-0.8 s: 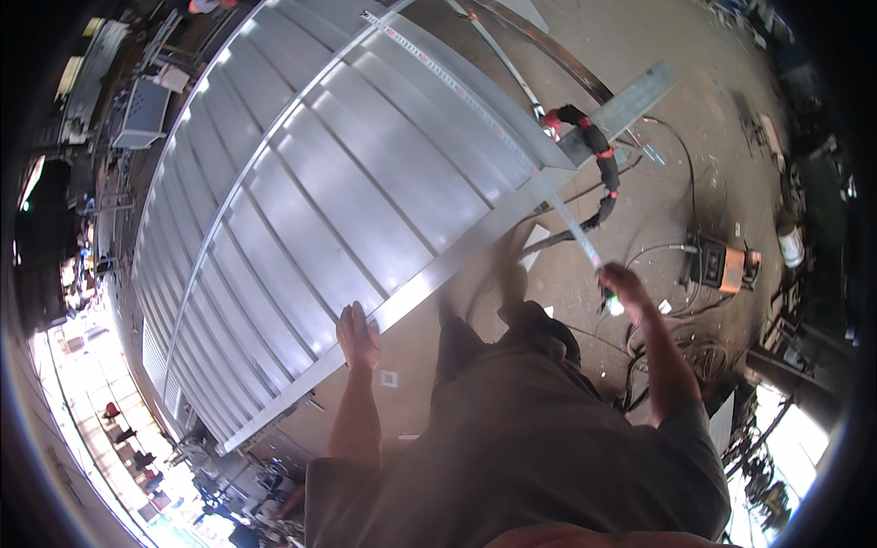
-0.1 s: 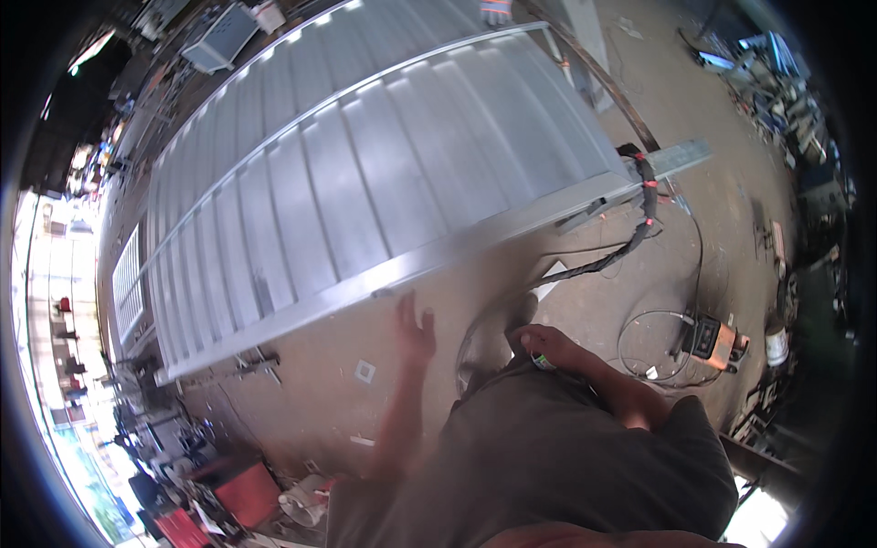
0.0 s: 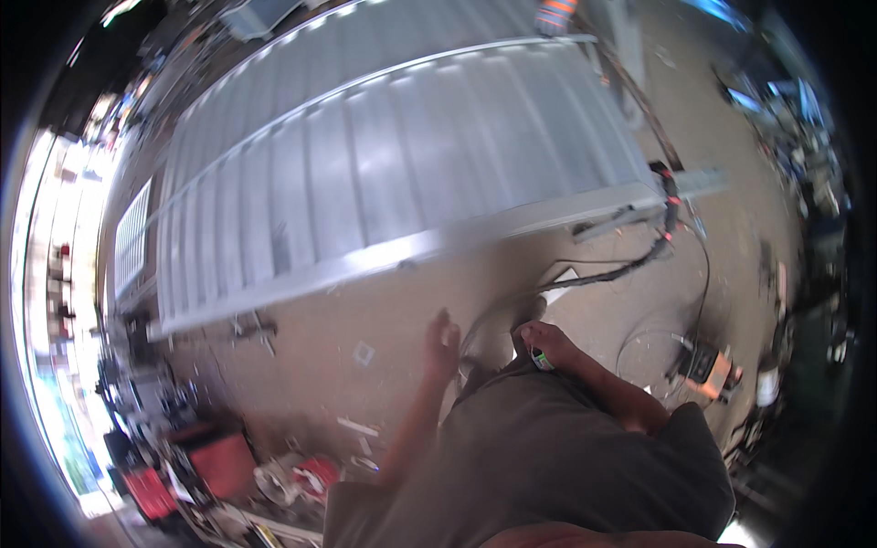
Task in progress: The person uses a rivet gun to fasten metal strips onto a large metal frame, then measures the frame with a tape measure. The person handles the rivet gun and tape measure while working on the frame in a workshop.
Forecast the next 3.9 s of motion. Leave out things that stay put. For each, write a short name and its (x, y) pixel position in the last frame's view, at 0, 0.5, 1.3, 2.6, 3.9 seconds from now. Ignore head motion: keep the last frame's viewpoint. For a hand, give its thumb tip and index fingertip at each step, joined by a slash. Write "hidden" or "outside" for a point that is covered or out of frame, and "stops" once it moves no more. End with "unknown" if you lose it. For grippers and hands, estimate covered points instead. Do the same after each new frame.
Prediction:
green tape measure: (541, 359) (379, 410) (259, 412) (201, 462) hidden
left hand: (454, 327)/(445, 311) (377, 421)/(378, 408) (253, 419)/(262, 413) (198, 469)/(204, 467) (210, 520)/(215, 521)
right hand: (523, 334)/(517, 336) (369, 408)/(367, 390) (260, 411)/(263, 409) (192, 449)/(197, 451) (211, 418)/(216, 418)

